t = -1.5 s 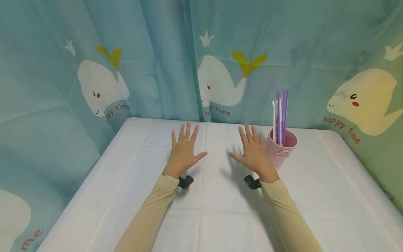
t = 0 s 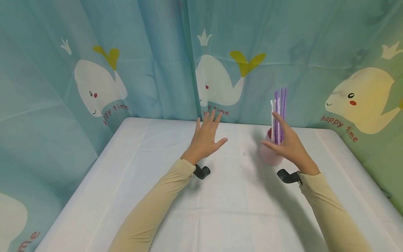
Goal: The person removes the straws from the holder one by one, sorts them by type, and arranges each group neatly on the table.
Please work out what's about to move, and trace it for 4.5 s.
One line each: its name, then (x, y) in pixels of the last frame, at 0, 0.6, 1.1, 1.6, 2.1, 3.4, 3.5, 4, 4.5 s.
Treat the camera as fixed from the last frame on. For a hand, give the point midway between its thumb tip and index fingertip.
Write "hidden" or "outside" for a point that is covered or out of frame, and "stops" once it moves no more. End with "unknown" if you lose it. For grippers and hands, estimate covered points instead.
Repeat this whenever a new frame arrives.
white paper-wrapped straw: (273, 129) (273, 129) (273, 129) (273, 129) (273, 129) (273, 128) (272, 128) (272, 127) (270, 119)
left hand: (224, 126) (236, 122) (252, 119) (260, 118) (264, 117) (273, 120) (274, 120) (274, 119) (271, 111)
right hand: (268, 128) (289, 133) (293, 137) (289, 142) stops

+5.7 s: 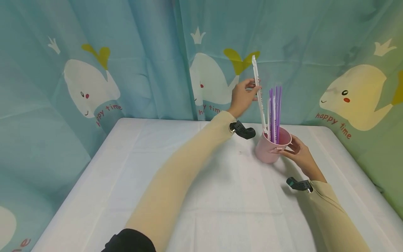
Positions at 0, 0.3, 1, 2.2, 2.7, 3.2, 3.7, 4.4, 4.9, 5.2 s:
white paper-wrapped straw: (259, 97) (253, 101) (230, 119) (160, 141) (140, 148) (133, 154) stops
left hand: (261, 84) (255, 88) (234, 107) (164, 127) (143, 135) (133, 142) (135, 146) (133, 147) (129, 145) (129, 142)

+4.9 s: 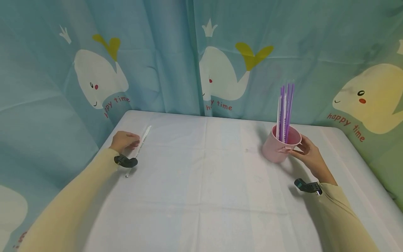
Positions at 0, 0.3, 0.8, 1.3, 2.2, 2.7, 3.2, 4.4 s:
left hand: (136, 138) (136, 136) (142, 122) (161, 114) (210, 101) (237, 97) (260, 102) (280, 118)

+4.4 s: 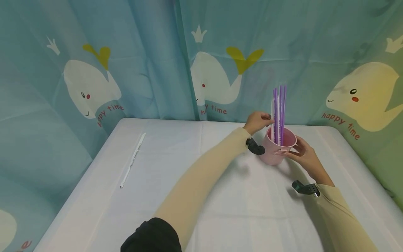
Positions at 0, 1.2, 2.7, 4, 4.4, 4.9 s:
white paper-wrapped straw: (273, 127) (271, 120) (259, 95) (232, 103) (223, 111) (205, 117)
left hand: (274, 120) (275, 116) (263, 87) (237, 96) (227, 104) (210, 108)

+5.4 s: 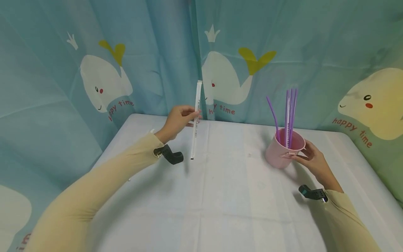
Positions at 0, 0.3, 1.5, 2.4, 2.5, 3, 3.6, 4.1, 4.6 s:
white paper-wrapped straw: (196, 121) (184, 127) (150, 143) (147, 150) (147, 150) (146, 152) stops
left hand: (200, 113) (188, 118) (153, 133) (149, 141) (149, 141) (147, 144) (148, 146) (147, 144) (146, 140)

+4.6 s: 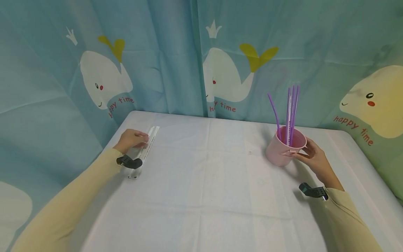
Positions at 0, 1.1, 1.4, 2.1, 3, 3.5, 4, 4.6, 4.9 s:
left hand: (146, 138) (172, 124) (186, 122) (224, 115) (268, 115) (275, 120) (278, 122) (282, 120) (280, 115)

